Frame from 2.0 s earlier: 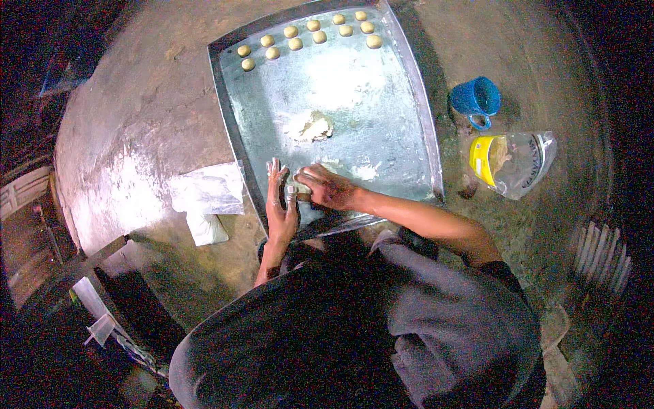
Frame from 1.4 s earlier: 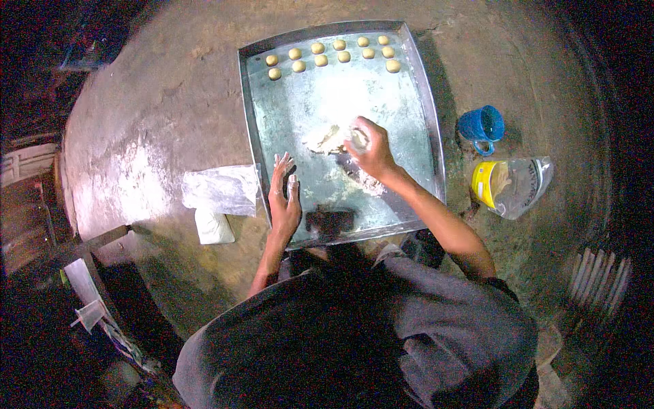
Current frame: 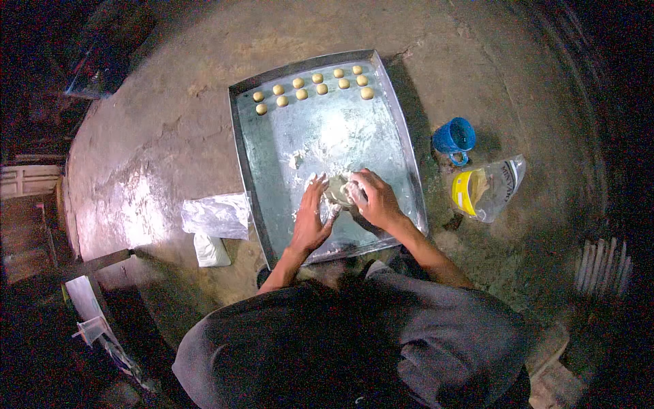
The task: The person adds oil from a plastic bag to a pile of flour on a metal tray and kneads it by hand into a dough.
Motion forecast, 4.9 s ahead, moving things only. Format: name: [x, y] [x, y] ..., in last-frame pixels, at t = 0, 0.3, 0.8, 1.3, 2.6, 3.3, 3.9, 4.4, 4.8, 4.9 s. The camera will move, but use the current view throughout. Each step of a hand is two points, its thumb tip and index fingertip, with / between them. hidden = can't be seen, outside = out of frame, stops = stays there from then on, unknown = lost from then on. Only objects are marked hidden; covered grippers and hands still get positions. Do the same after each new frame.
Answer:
crumbly pale dough: [339, 190] [338, 202] [349, 196] [352, 192] [336, 207] [334, 218] [338, 233] stops
left hand: [335, 208]/[325, 182] [347, 217]/[329, 181] [341, 203]/[338, 185] [346, 194]/[341, 177] [322, 184]/[326, 183] [316, 224]/[321, 211] [318, 198]/[318, 174] [315, 173]/[308, 150] [318, 238]/[332, 213] [313, 239]/[324, 216]
right hand: [346, 193]/[350, 172] [337, 186]/[337, 172] [359, 181]/[361, 172] [360, 175]/[350, 180] [337, 190]/[337, 189] [343, 205]/[347, 189] [338, 205]/[329, 187] [333, 219]/[325, 210] [310, 177]/[302, 158] [310, 196]/[299, 181]

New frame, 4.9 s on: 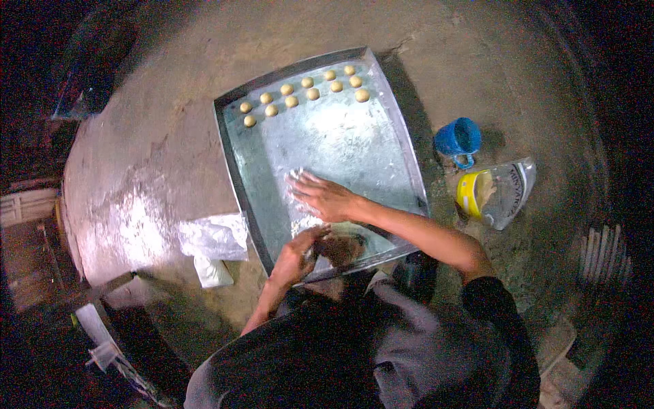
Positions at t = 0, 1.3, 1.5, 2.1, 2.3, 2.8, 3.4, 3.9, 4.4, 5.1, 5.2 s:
crumbly pale dough: [337, 246] [337, 241] [332, 242] [326, 211] [328, 214] [336, 208] [335, 204] [330, 202] [336, 201] [343, 205] [348, 208]
left hand: [315, 254]/[324, 231] [319, 264]/[297, 225] [318, 251]/[305, 214] [310, 246]/[307, 213] [324, 234]/[306, 206] [326, 219]/[324, 204] [313, 223]/[313, 199] [323, 231]/[314, 199] [324, 231]/[325, 216] [340, 226]/[335, 198] [342, 224]/[339, 196]
right hand: [309, 209]/[296, 193] [348, 265]/[340, 230] [341, 261]/[317, 226] [338, 238]/[321, 208] [335, 235]/[322, 203] [347, 199]/[343, 193] [342, 209]/[344, 198] [336, 214]/[339, 205] [348, 215]/[343, 201] [358, 214]/[353, 202] [365, 204]/[361, 195]

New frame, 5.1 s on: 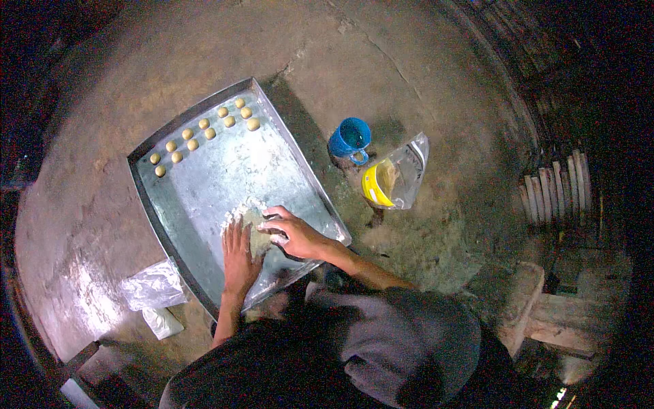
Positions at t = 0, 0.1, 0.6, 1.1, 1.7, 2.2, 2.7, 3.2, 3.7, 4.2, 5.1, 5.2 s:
blue plastic mug: [350, 139] [350, 139] [350, 139] [350, 139] [350, 139] [350, 139] [350, 139] [349, 143] [315, 193] [275, 230] stops
left hand: [261, 250]/[249, 225] [262, 248]/[251, 222] [260, 248]/[256, 238] [251, 242]/[247, 237] [255, 257]/[256, 246] [241, 253]/[243, 247] [245, 256]/[239, 239] [246, 251]/[226, 231] [263, 257]/[229, 226] [262, 257]/[234, 227] [255, 259]/[231, 229] [255, 258]/[231, 228]
right hand: [272, 234]/[264, 225] [276, 223]/[269, 216] [270, 220]/[260, 214] [267, 231]/[257, 217] [270, 237]/[259, 222] [286, 215]/[280, 205] [360, 154]/[365, 152] [369, 141]/[365, 157] [340, 193]/[339, 196] [290, 229]/[306, 223] [285, 233]/[300, 228] [284, 233]/[299, 227]

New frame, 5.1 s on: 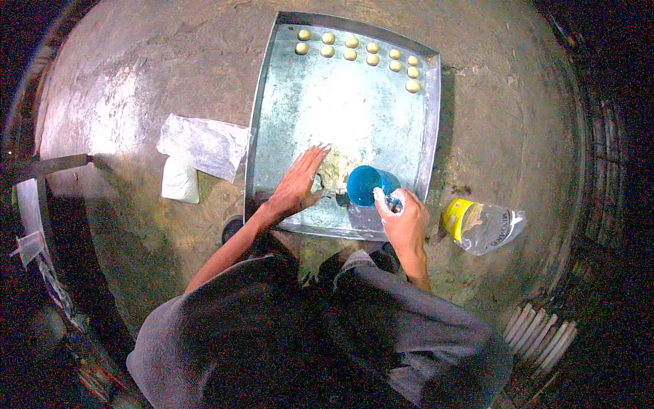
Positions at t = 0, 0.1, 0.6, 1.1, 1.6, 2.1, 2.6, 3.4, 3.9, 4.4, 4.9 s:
crumbly pale dough: [338, 168] [338, 168] [338, 168] [338, 168] [338, 168] [338, 168] [338, 168] [344, 171] [331, 174] [330, 180] [335, 171]
blue plastic mug: [372, 186] [373, 186] [374, 185] [372, 184] [465, 169] [459, 162] stops
left hand: [321, 190]/[327, 149] [322, 189]/[327, 149] [325, 192]/[328, 150] [321, 193]/[329, 151] [342, 194]/[349, 153] [327, 194]/[332, 153] [330, 191]/[336, 159] [322, 188]/[321, 153] [296, 185]/[304, 164] [300, 178]/[310, 159] [292, 186]/[302, 166]
right hand: [380, 193]/[394, 199] [380, 192]/[394, 198] [379, 191]/[393, 196] [383, 190]/[397, 196] [483, 187]/[475, 190] [475, 176]/[466, 177] [463, 178]/[483, 178] [349, 182]/[371, 151] [331, 200]/[330, 173] [334, 195]/[328, 176] [352, 167]/[345, 144]

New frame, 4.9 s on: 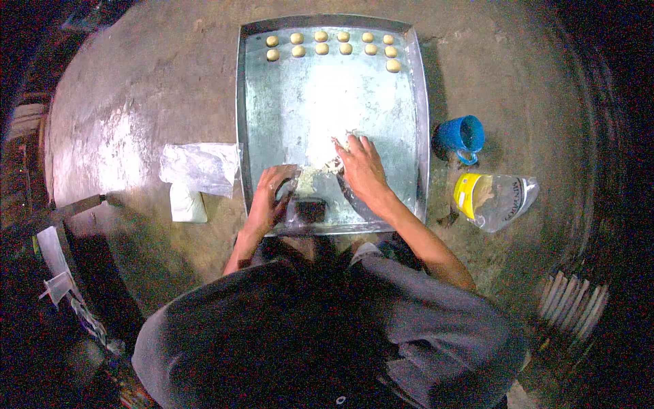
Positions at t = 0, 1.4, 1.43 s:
crumbly pale dough: [331, 169] [358, 166] [358, 167]
right hand: [347, 161]/[335, 140] [371, 185]/[362, 158] [367, 188]/[359, 157]

